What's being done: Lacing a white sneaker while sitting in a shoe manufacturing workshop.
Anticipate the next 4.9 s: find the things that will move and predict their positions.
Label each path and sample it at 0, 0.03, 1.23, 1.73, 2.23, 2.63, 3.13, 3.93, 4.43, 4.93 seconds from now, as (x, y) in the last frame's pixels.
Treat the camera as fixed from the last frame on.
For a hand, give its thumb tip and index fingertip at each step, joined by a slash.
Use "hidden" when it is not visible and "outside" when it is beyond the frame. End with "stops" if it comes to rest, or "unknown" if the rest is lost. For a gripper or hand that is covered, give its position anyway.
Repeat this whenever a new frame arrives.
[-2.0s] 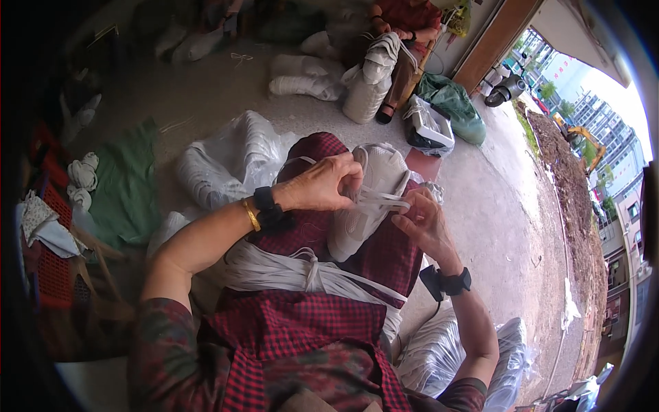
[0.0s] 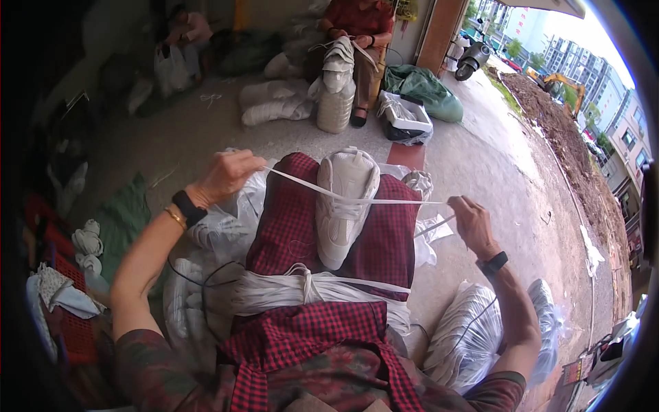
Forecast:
white shoelace: (347, 201) (348, 201) (347, 203) (345, 204) (344, 203) (343, 203) (347, 209) (341, 209) (337, 206) (358, 214)
left hand: (257, 169)/(262, 164) (240, 161)/(245, 156) (237, 137)/(240, 129) (318, 192)/(321, 187) (319, 194)/(321, 189) (326, 193)/(328, 188) (320, 194)/(333, 187) (311, 198)/(321, 197) (326, 199)/(320, 191) (349, 202)/(346, 199)
right hand: (457, 208)/(451, 202) (471, 209)/(466, 203) (389, 196)/(393, 199) (372, 198)/(381, 200) (369, 201)/(372, 196) (369, 202)/(373, 199) (370, 206)/(365, 187) (367, 205)/(360, 195) (353, 196)/(354, 190) (365, 172)/(357, 161)

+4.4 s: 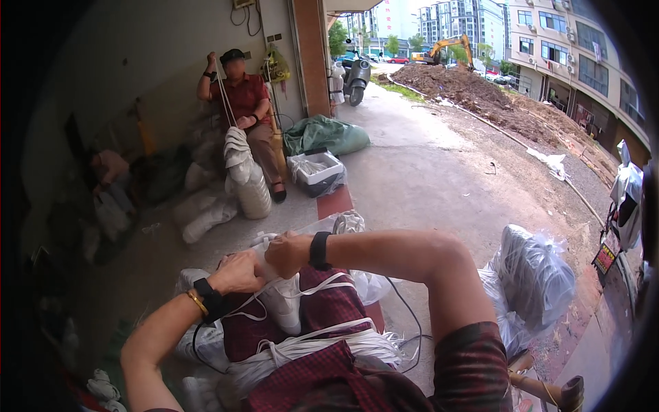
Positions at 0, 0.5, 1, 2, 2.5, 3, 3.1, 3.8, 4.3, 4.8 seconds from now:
white shoelace: (276, 283) (288, 283) (277, 284) (283, 273) stops
left hand: (262, 282)/(257, 278) (275, 278)/(273, 276) (261, 243)/(269, 247) (201, 272)/(196, 260) (268, 289)/(253, 288) (277, 292)/(254, 283) (278, 292)/(255, 283) (227, 278)/(221, 283) (235, 284)/(230, 271) (239, 280)/(238, 275)
right hand: (284, 269)/(284, 263) (277, 248)/(268, 241) (267, 245)/(267, 253) (367, 215)/(366, 204) (293, 252)/(317, 256) (317, 254)/(303, 244) (316, 285)/(301, 279) (306, 274)/(305, 266) (309, 260)/(304, 247) (323, 252)/(324, 248)

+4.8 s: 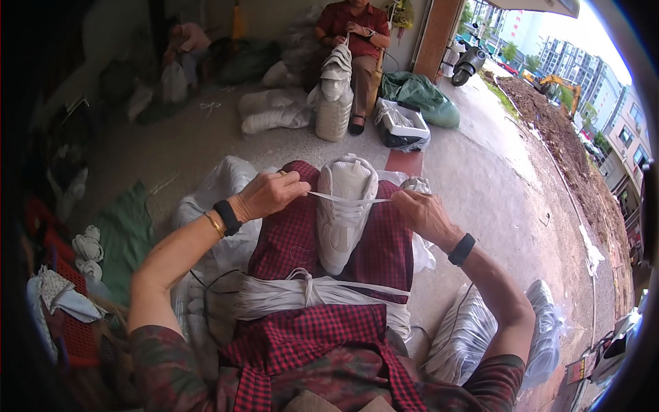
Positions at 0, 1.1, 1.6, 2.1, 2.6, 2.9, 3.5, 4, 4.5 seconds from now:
left hand: (301, 193)/(303, 187) (129, 161)/(132, 151) (324, 190)/(325, 187) (316, 193)/(317, 191) (323, 194)/(321, 193) (320, 195)/(319, 194) (327, 200)/(329, 198) (315, 195)/(330, 186) (331, 196)/(340, 190)
right hand: (400, 206)/(402, 202) (488, 209)/(488, 204) (378, 206)/(382, 204) (373, 206)/(375, 203) (369, 209)/(371, 207) (368, 208)/(370, 205) (369, 209)/(372, 206) (349, 189)/(344, 181) (375, 182)/(375, 174)

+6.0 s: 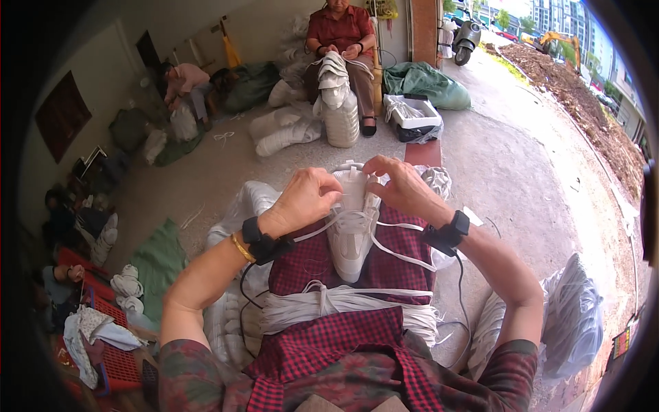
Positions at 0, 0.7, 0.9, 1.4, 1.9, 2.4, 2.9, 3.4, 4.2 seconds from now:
white shoelace: (353, 214) (354, 216) (354, 218) (354, 217) (357, 219) (366, 228) (381, 200) (378, 203) (328, 200)
white sneaker: (353, 220) (354, 223) (353, 223) (349, 224) (348, 225) (345, 235) (341, 228) (352, 231) (344, 228)
left hand: (338, 193)/(338, 189) (340, 201)/(341, 197) (341, 203)/(343, 198) (342, 205)/(344, 199) (345, 203)/(339, 201) (351, 202)/(350, 196) (344, 196)/(344, 193) (365, 206)/(369, 202) (260, 178)/(261, 176)
right hand: (370, 187)/(368, 170) (366, 188)/(362, 169) (368, 188)/(363, 170) (370, 199)/(362, 186) (371, 204)/(365, 190) (373, 198)/(366, 188) (526, 152)/(523, 145) (377, 211)/(378, 189) (312, 175)/(311, 168)

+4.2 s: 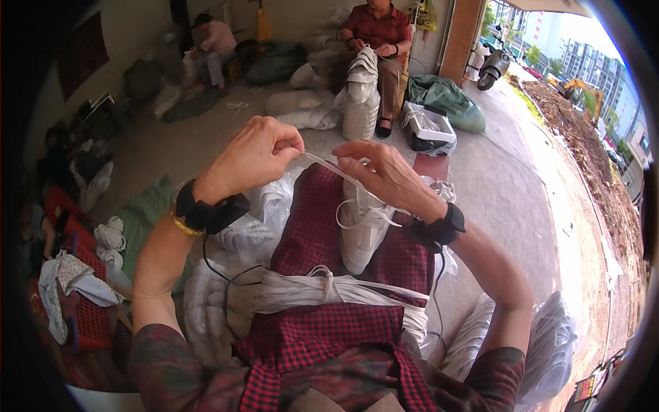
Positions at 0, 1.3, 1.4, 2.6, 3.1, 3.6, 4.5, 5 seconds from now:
white shoelace: (355, 187) (378, 190) (378, 190) (377, 209) (375, 210) (383, 211) (376, 209) (374, 208)
left hand: (292, 151)/(293, 150) (377, 192)/(369, 187) (377, 192)/(369, 186) (365, 186)/(365, 181) (363, 183)/(363, 178) (372, 194)/(368, 192) (364, 193)/(365, 179) (367, 195)/(361, 195)
right hand: (347, 160)/(344, 154) (386, 197)/(390, 195) (385, 196)/(389, 195) (390, 194)/(389, 188) (384, 195)/(385, 188) (383, 193)/(393, 196) stops

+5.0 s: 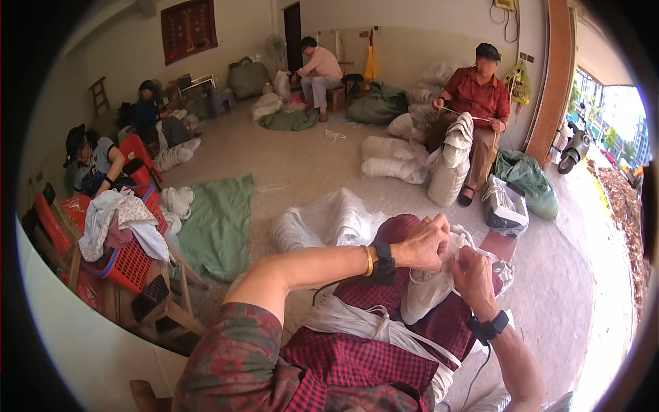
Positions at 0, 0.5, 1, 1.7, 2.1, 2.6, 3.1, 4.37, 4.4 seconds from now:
white shoelace: (443, 270) (440, 258) (442, 254) (438, 267) (438, 257) (434, 252) (437, 254) (443, 255) (444, 255)
left hand: (440, 257)/(435, 255) (374, 198)/(370, 197) (275, 141)/(270, 139) (416, 272)/(415, 264) (419, 243)/(425, 235) (404, 223)/(393, 225) (416, 238)/(415, 232) (324, 173)/(328, 168) (307, 163)/(311, 158)
right hand: (452, 262)/(462, 264) (486, 243)/(476, 252) (549, 259)/(539, 258) (457, 277)/(458, 269) (459, 278)/(463, 262) (459, 275)/(459, 258) (469, 261)/(471, 267) (542, 304)/(541, 301) (556, 306)/(555, 305)

